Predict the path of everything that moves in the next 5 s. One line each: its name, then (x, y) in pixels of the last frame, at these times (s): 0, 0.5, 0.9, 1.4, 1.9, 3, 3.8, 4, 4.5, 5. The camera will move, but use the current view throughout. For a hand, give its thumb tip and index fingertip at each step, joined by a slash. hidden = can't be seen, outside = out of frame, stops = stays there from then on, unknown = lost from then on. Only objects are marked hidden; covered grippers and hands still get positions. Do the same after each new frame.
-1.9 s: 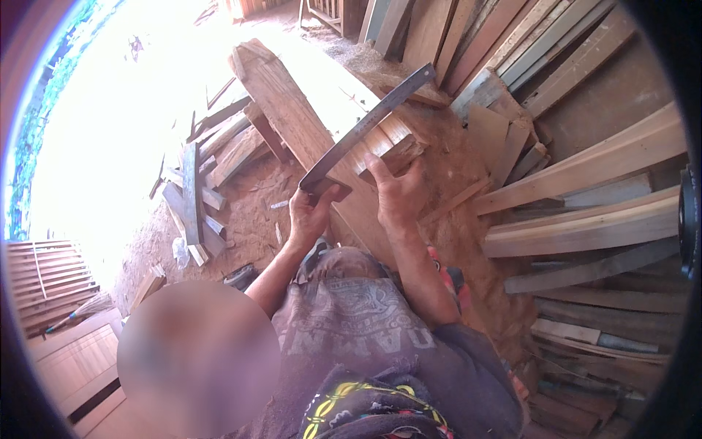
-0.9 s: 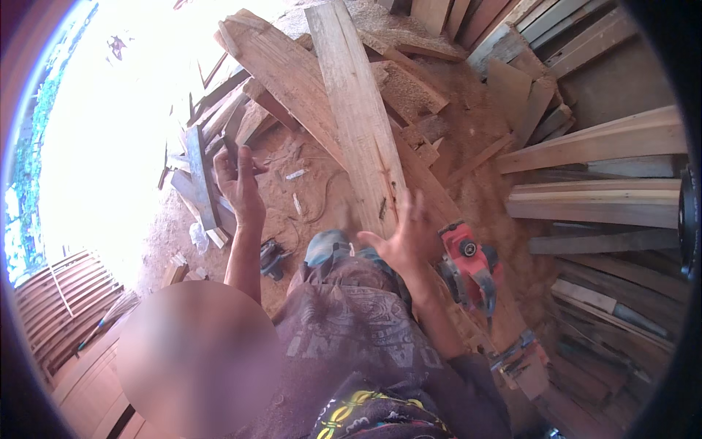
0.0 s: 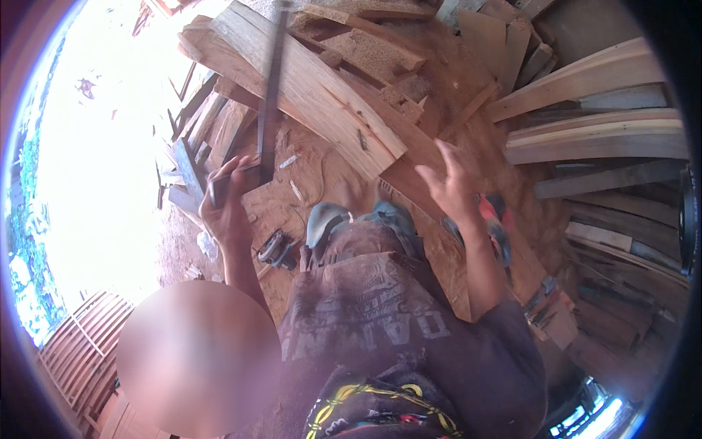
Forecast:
metal try square: (268, 119) (371, 133) (363, 134) (270, 150) (243, 157) (265, 55) (206, 110) (203, 160) (278, 177) (361, 199)
red electric planer: (490, 225) (476, 217) (453, 208) (379, 158) (297, 80) (379, 149) (281, 73) (260, 58) (300, 60) (486, 222)
left hand: (242, 172)/(238, 160) (332, 159)/(334, 153) (321, 153)/(324, 147) (241, 190)/(243, 182) (221, 207)/(224, 197) (232, 73)/(234, 67) (185, 146)/(188, 143) (188, 191)/(192, 187) (301, 167)/(308, 181) (367, 159)/(358, 165)
right hand: (419, 168)/(439, 138) (486, 225)/(484, 232) (470, 224)/(458, 236) (401, 159)/(409, 187) (292, 46)/(299, 68) (399, 153)/(408, 179) (298, 60)/(317, 84) (254, 31)/(267, 51) (341, 25)/(334, 58) (508, 223)/(495, 236)

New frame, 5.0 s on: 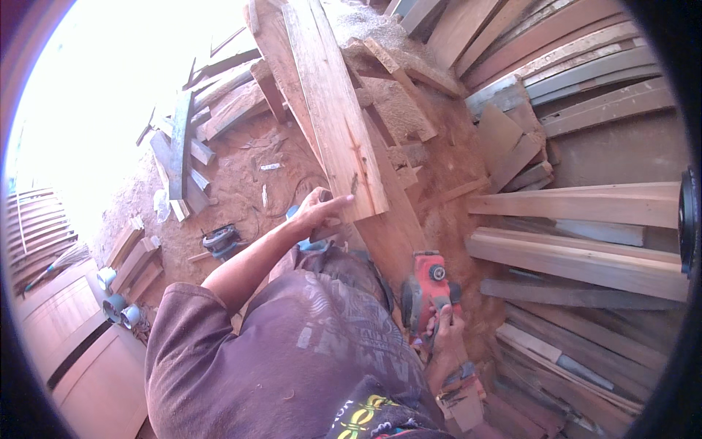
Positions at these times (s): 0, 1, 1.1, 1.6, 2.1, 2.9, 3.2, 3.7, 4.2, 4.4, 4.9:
metal try square: (325, 230) hidden hidden hidden hidden (385, 160) (385, 159) (390, 171) (389, 172) stops
pale knotted wooden plank: (335, 110) (320, 123) (323, 128) (339, 119) (340, 99) (330, 101) stops
red electric planer: (430, 294) hidden hidden (436, 291) (433, 294) (428, 299) (428, 299) (431, 299) (431, 299) (436, 300) (433, 265)
left hand: (348, 198)/(335, 199) (340, 210)/(338, 215) (315, 204)/(324, 211) (277, 242)/(270, 246) (276, 261)/(278, 251) (352, 188)/(349, 179) (349, 187)/(348, 180) (353, 199)/(351, 192) (350, 204)/(349, 200) stops
right hand: (449, 302)/(432, 310) (361, 210)/(368, 183) (365, 221)/(385, 188) (372, 228)/(409, 191) (375, 189)/(411, 155) (436, 299)/(448, 291) (432, 311)/(425, 311) (431, 311)/(421, 312) (423, 314)/(424, 299) (428, 314)/(432, 296) (432, 277)/(420, 277)

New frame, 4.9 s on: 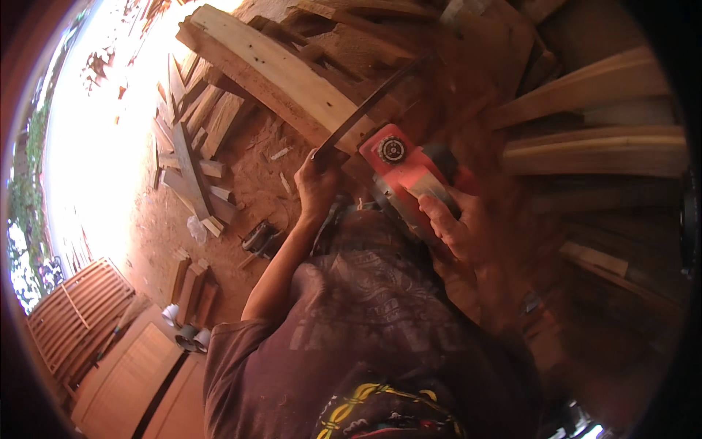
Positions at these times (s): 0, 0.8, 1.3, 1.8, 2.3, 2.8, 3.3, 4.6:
metal try square: (360, 113) (243, 43) (260, 23) (236, 10) (239, 10) (235, 12) (176, 98) hidden
red electric planer: (411, 181) (293, 81) (349, 115) (281, 68) (237, 40) (202, 29) (187, 22) (379, 103)
left hand: (331, 158)/(333, 150) (236, 83)/(233, 82) (243, 61)/(241, 55) (219, 44)/(217, 40) (223, 42)/(221, 38) (223, 44)/(220, 40) (190, 116)/(188, 121) (260, 224)/(264, 230)
right hand: (428, 198)/(421, 204) (331, 88)/(341, 113) (392, 142)/(397, 162) (328, 82)/(340, 106) (281, 45)/(291, 65) (236, 18)/(253, 34) (201, 3)/(215, 17) (435, 114)/(431, 151)

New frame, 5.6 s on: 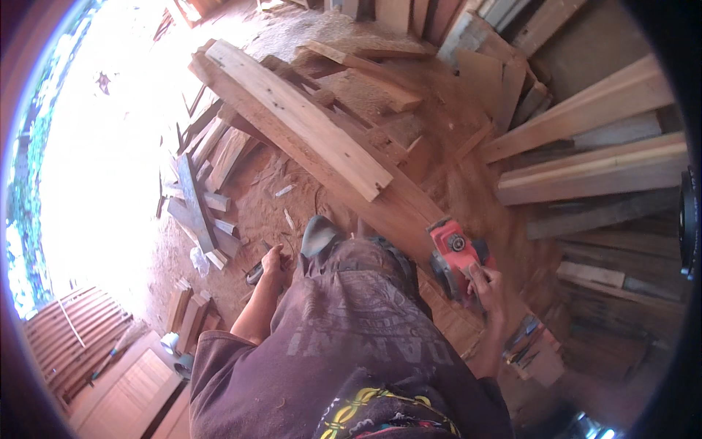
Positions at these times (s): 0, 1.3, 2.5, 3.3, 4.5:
metal try square: hidden (251, 227) (220, 216) (544, 279) hidden
pale knotted wooden plank: (302, 119) (452, 137) hidden hidden hidden
left hand: (280, 244)/(282, 251) (253, 235)/(256, 241) (209, 216)/(225, 217) (325, 184)/(331, 172) (253, 233)/(258, 235)
right hand: (470, 263)/(470, 272) (466, 146)/(464, 141) (447, 148)/(449, 149) (515, 296)/(518, 291) (275, 35)/(280, 31)

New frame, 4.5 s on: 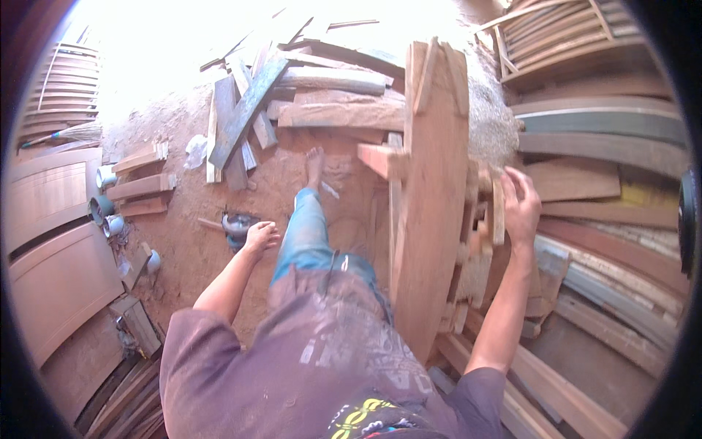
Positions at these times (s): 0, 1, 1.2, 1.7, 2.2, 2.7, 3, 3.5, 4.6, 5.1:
rough grey-brown timber beam: (349, 57) (349, 57) (349, 57) (366, 71) (319, 56) (257, 63) (221, 110) (224, 213) (342, 243) (329, 289)
left hand: (274, 222)/(274, 223) (383, 74)/(382, 62) (392, 76)/(397, 60) (383, 80)/(393, 71) (323, 40)/(323, 25) (266, 52)/(255, 42) (221, 102)/(206, 89) (207, 282)/(190, 264) (229, 256)/(247, 246) (237, 304)/(241, 249)
right hand: (507, 178)/(510, 171) (454, 63)/(475, 76) (457, 69)/(484, 88) (462, 80)/(487, 95) (449, 69)/(466, 66) (450, 59)/(469, 55) (354, 109)/(351, 115) (308, 172)/(250, 188) (411, 230)/(409, 226) (466, 264)/(452, 231)

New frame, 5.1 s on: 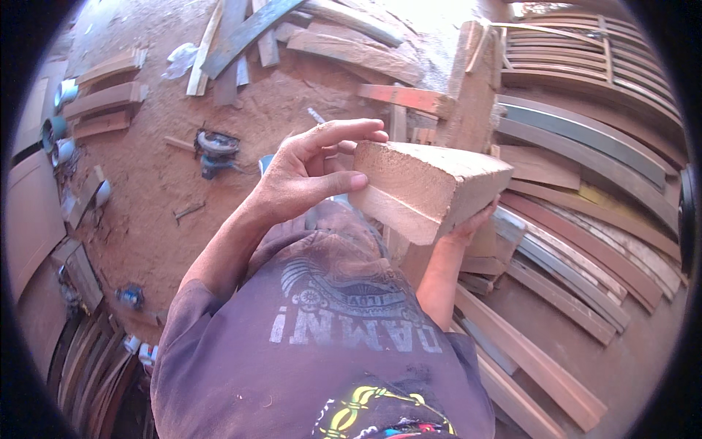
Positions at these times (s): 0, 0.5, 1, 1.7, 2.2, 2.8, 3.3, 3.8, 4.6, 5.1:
rough grey-brown timber beam: (439, 187) (413, 192) (400, 202) (409, 201) (397, 207) (401, 203) (403, 203) (416, 169) (416, 158) (416, 185)
small hatchet: hidden hidden hidden hidden hidden hidden hidden hidden (364, 353) (419, 387)
left hand: (365, 188)/(375, 125) (314, 220)/(307, 172) (309, 218)/(291, 139) (334, 226)/(330, 165) (282, 204)/(299, 161) (299, 226)/(304, 185) (302, 233)/(307, 193) (306, 210)/(313, 168) (310, 202)/(310, 160) (321, 221)/(321, 180)
right hand: (499, 196)/(486, 170) (461, 202)/(440, 178) (452, 217)/(436, 199) (457, 223)/(440, 195) (410, 230)/(389, 216) (413, 237)/(428, 227) (393, 241)/(403, 226) (425, 281)/(429, 279) (352, 378)/(348, 381) (433, 386)/(427, 381)

